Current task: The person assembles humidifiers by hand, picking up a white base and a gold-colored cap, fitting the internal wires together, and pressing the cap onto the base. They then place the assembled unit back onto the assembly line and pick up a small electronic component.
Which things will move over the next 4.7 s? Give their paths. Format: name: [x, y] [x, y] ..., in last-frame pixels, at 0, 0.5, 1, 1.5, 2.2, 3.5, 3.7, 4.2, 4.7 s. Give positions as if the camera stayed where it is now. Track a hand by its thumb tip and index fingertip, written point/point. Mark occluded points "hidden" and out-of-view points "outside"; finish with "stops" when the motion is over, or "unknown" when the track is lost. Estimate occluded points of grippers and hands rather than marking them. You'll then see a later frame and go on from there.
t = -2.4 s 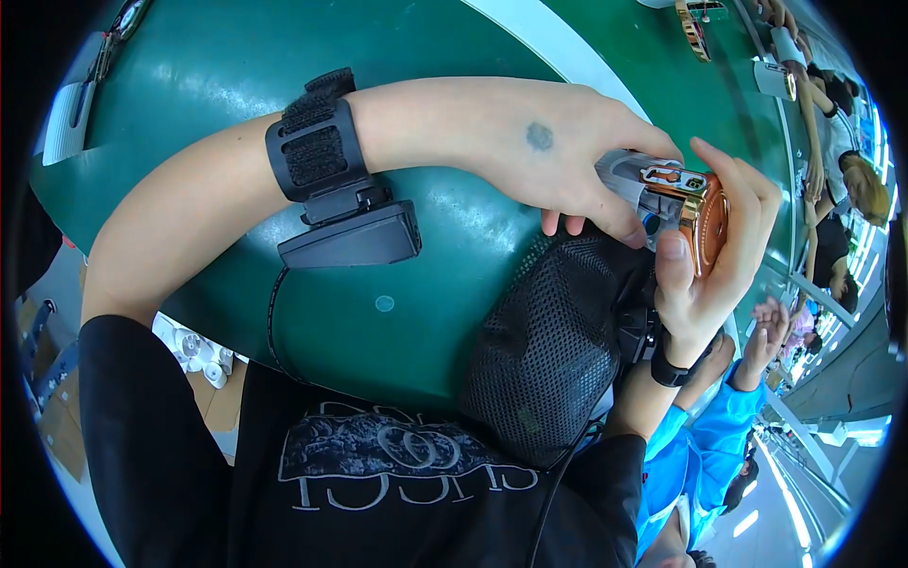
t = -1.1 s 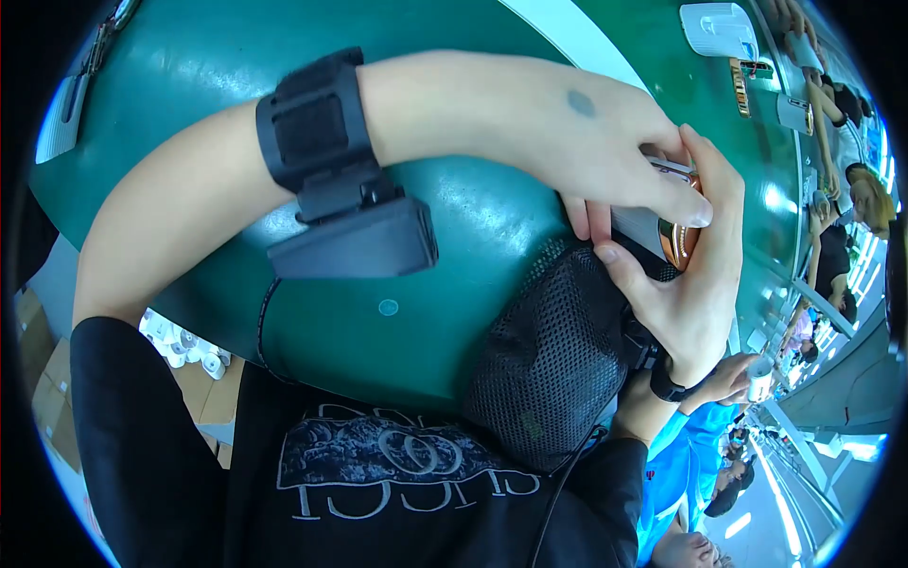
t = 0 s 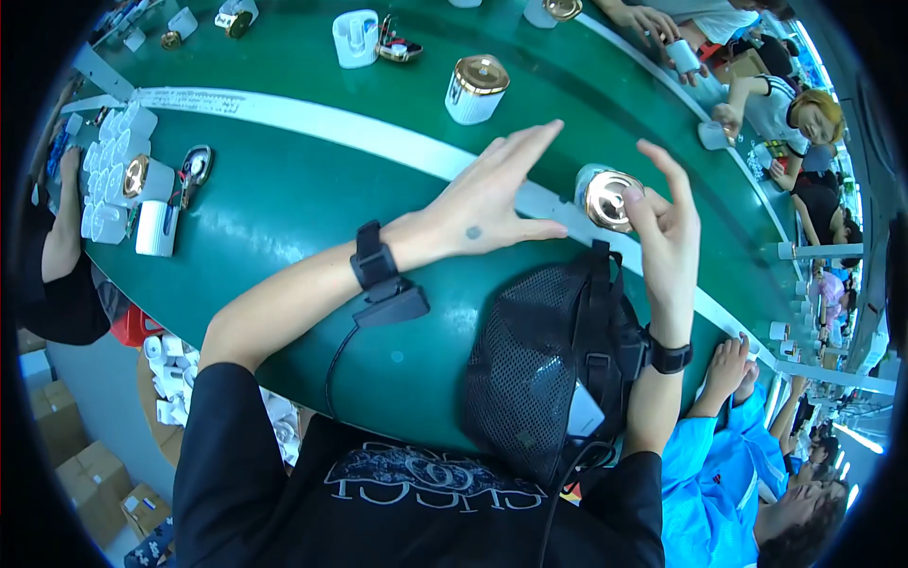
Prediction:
white ribbed humidifier base: [593, 190] [546, 225] [546, 219] [553, 221] [546, 228] [555, 248] [560, 248] stops
gold cap with circuit board: [613, 200] [603, 188] [605, 208] [611, 194] [601, 222] [611, 219] [588, 199] [591, 282] [608, 259]
left hand: [557, 226]/[561, 129] [558, 266]/[557, 193] [554, 254]/[556, 185] [548, 253]/[565, 189] [543, 261]/[558, 191] [549, 281]/[572, 207] [554, 285]/[566, 212] [561, 297]/[576, 227] [555, 285]/[582, 214]
right hand: [630, 182]/[627, 162] [617, 202]/[620, 172] [613, 215]/[614, 197] [633, 189]/[621, 171] [605, 221]/[608, 215] [600, 209]/[615, 217] [602, 206]/[598, 203] [598, 268]/[575, 236] [620, 264]/[626, 255]

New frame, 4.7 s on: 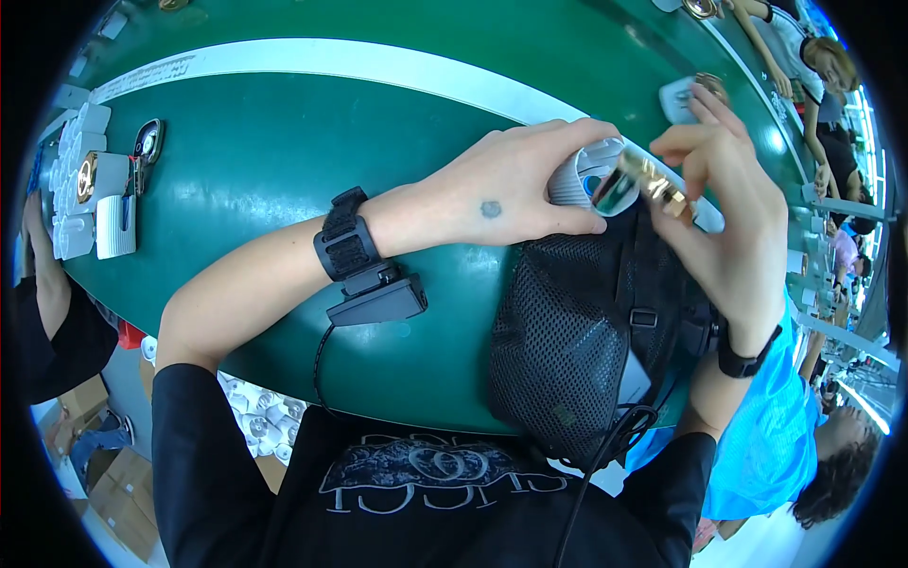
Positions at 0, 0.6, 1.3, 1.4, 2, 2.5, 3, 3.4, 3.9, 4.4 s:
white ribbed humidifier base: [593, 179] [601, 173] [600, 171] [601, 169] [599, 173] [596, 179] [607, 186] [610, 189] [616, 202] [610, 202]
gold cap with circuit board: [657, 185] [643, 127] [663, 140] [668, 141] [642, 172] [654, 183] [645, 165] [650, 166] [658, 184] [648, 186]
left hand: [589, 220]/[614, 130] [611, 161]/[590, 148] [611, 178]/[613, 135] [611, 177]/[613, 132] [602, 172]/[599, 148] [616, 211]/[601, 165] [614, 225]/[602, 159] [610, 237]/[586, 183] [602, 250]/[585, 203] [601, 246]/[562, 221]
right hand: [674, 190]/[683, 178] [626, 131]/[625, 82] [667, 152]/[656, 101] [662, 153]/[657, 102] [614, 186]/[625, 120] [630, 183]/[632, 135] [629, 177]/[636, 125] [640, 177]/[648, 125] [634, 181]/[656, 135] [623, 182]/[642, 140]

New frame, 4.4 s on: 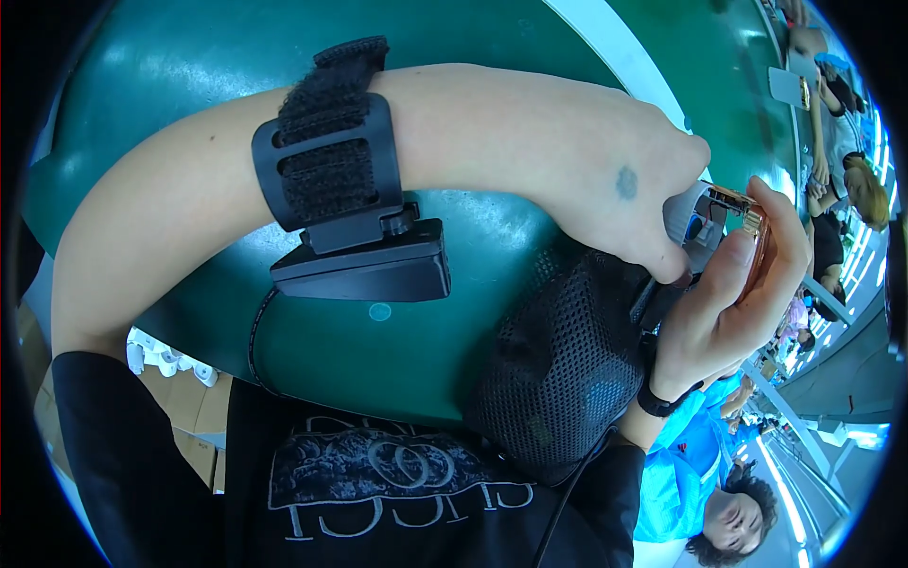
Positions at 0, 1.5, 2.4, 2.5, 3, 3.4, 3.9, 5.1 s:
white ribbed humidifier base: [692, 223] [685, 224] [689, 234] [689, 235] [683, 231] [677, 205] [705, 152] [856, 168]
gold cap with circuit board: [753, 239] [731, 230] [762, 240] [762, 241] [729, 243] [703, 234] [727, 180] [845, 142]
white ribbed humidifier base: hidden hidden hidden hidden [722, 3] [722, 3] [722, 3] [787, 31]
left hand: [667, 270]/[617, 212] [649, 230]/[619, 200] [650, 237]/[636, 201] [650, 237]/[636, 202] [646, 236]/[624, 209] [666, 245]/[648, 198] [726, 187]/[692, 174] [773, 40]/[771, 12]
right hand: [740, 223]/[759, 183] [706, 222]/[745, 173] [764, 257]/[779, 200] [763, 258]/[779, 201] [699, 221]/[732, 181] [646, 193]/[704, 149] [676, 160]/[705, 130] [859, 158]/[852, 138]

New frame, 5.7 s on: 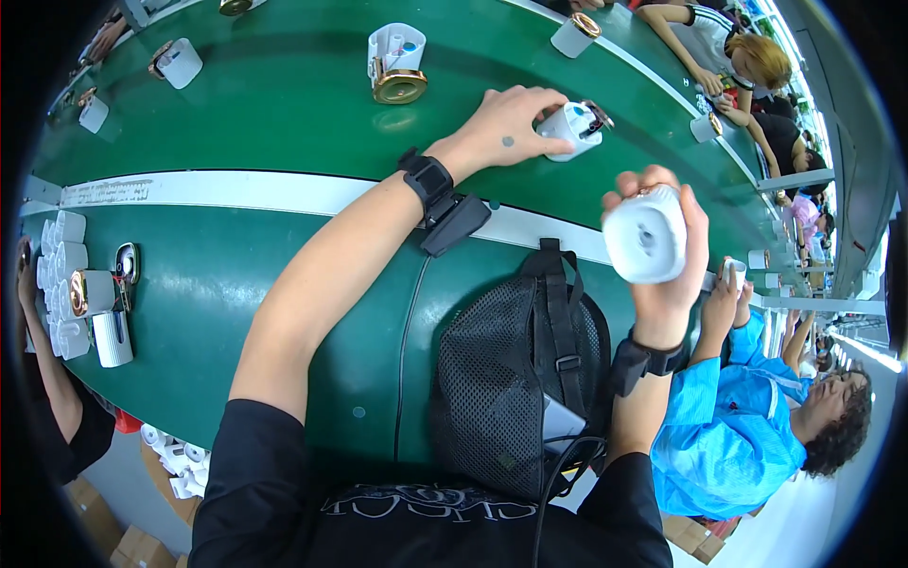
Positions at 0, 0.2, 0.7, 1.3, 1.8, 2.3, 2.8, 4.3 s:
white ribbed humidifier base: [645, 237] [630, 200] [623, 240] [623, 240] [623, 240] [623, 240] [623, 240] hidden
gold cap with circuit board: [657, 194] [655, 197] [653, 225] [653, 225] [653, 225] [653, 225] hidden hidden
white ribbed humidifier base: [570, 131] [565, 153] [488, 275] [455, 289] [467, 286] [466, 301] [462, 302] [456, 301]
gold cap with circuit board: [597, 116] [585, 134] [531, 239] [522, 261] [560, 262] [619, 259] [619, 270] [631, 278]
left hand: [563, 152]/[556, 103] [557, 176]/[559, 123] [470, 304]/[488, 231] [456, 326]/[468, 250] [485, 324]/[463, 247] [483, 323]/[481, 261] [483, 324]/[479, 263] [484, 319]/[471, 267]
right hand: [684, 186]/[649, 180] [636, 182]/[651, 173] [528, 283]/[517, 225] [497, 318]/[487, 248] [477, 326]/[501, 239] [531, 308]/[523, 239] [500, 346]/[543, 231] [473, 316]/[524, 247]

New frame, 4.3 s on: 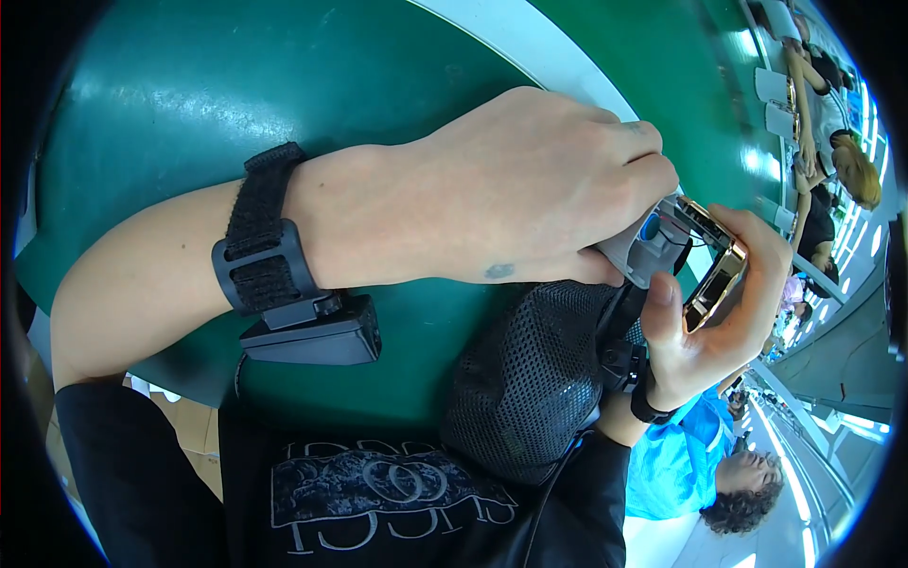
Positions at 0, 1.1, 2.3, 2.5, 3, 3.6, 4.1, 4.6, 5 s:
white ribbed humidifier base: [645, 244] [642, 240] [657, 151] [656, 155] [665, 156] [736, 125] [724, 140] [765, 190] [765, 190]
gold cap with circuit board: [714, 277] [690, 253] hidden hidden hidden hidden [732, 132] [764, 178] [764, 178]
white ribbed humidifier base: hidden hidden hidden hidden hidden hidden outside [633, 249] [680, 242]
gold cap with circuit board: hidden hidden hidden hidden hidden hidden outside [620, 157] [705, 173]
left hand: [597, 256]/[628, 185] [594, 248]/[616, 180] [723, 38]/[640, 89] [735, 45]/[664, 96] [713, 75]/[623, 69] [679, 9]/outside unknown
right hand: [626, 264]/[719, 213] [585, 265]/[686, 176] [757, 142]/[629, 70] [748, 124]/[628, 70] [756, 135]/[644, 76] [774, 122]/[762, 99] [713, 129]/[766, 121] [647, 178]/[659, 102] [671, 170]/[691, 103]

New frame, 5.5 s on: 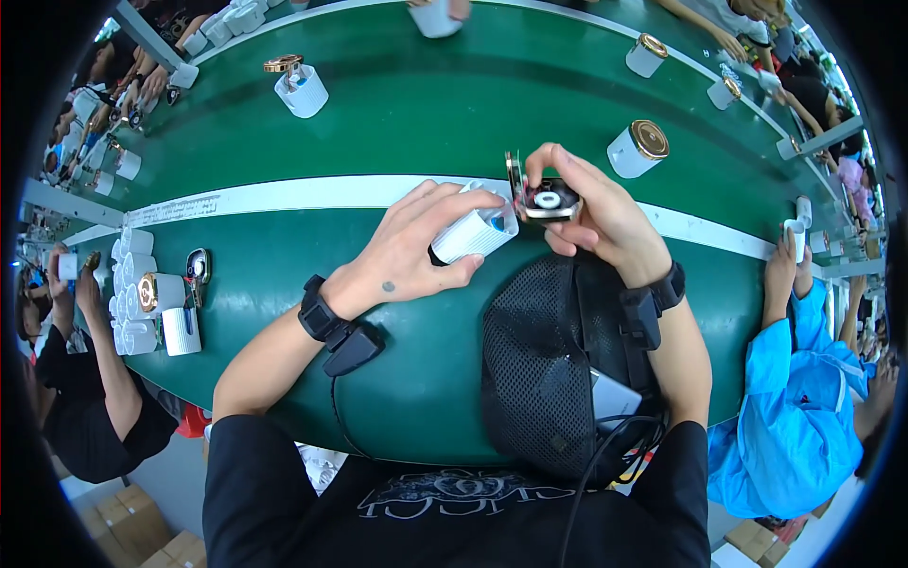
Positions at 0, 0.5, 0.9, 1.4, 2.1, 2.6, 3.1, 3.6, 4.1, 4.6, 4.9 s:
white ribbed humidifier base: [475, 227] [469, 222] [480, 232] [479, 243] [483, 239] [500, 241] [499, 254] [501, 253] [505, 257] [492, 255] [502, 252]
gold cap with circuit board: [546, 200] [545, 179] [525, 179] [537, 219] [544, 218] [523, 183] [541, 188] [545, 210] [520, 226] [533, 233] [534, 225]
left hand: [467, 263]/[493, 198] [466, 255]/[479, 187] [469, 268]/[503, 228] [475, 282]/[499, 252] [484, 282]/[499, 229] [487, 268]/[505, 196] [506, 250]/[520, 219] [508, 246]/[522, 216] [511, 242]/[522, 229] [521, 268]/[523, 204] [509, 264]/[520, 238]
right hand: [542, 176]/[521, 172] [544, 166]/[540, 160] [532, 188]/[533, 166] [536, 186]/[523, 176] [556, 208]/[544, 201] [549, 175]/[515, 148] [547, 197]/[542, 157] [522, 213]/[556, 194] [492, 262]/[529, 202] [511, 252]/[542, 199] [505, 238]/[550, 184]

